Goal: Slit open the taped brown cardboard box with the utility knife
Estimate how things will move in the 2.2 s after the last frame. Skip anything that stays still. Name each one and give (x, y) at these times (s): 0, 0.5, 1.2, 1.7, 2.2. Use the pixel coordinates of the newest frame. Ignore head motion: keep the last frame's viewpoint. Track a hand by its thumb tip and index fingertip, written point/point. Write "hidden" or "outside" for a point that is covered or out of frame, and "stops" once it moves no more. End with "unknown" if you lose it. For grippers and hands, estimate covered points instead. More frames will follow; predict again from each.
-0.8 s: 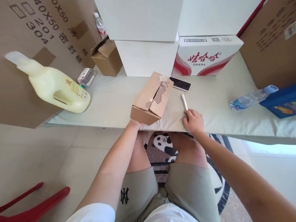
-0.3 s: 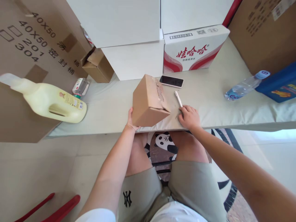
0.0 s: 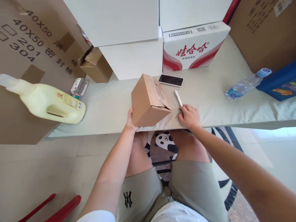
left hand: (132, 107)/(141, 108) (137, 101)/(126, 89) (148, 118)/(139, 97) (130, 108)/(125, 99) (125, 109)/(131, 105)

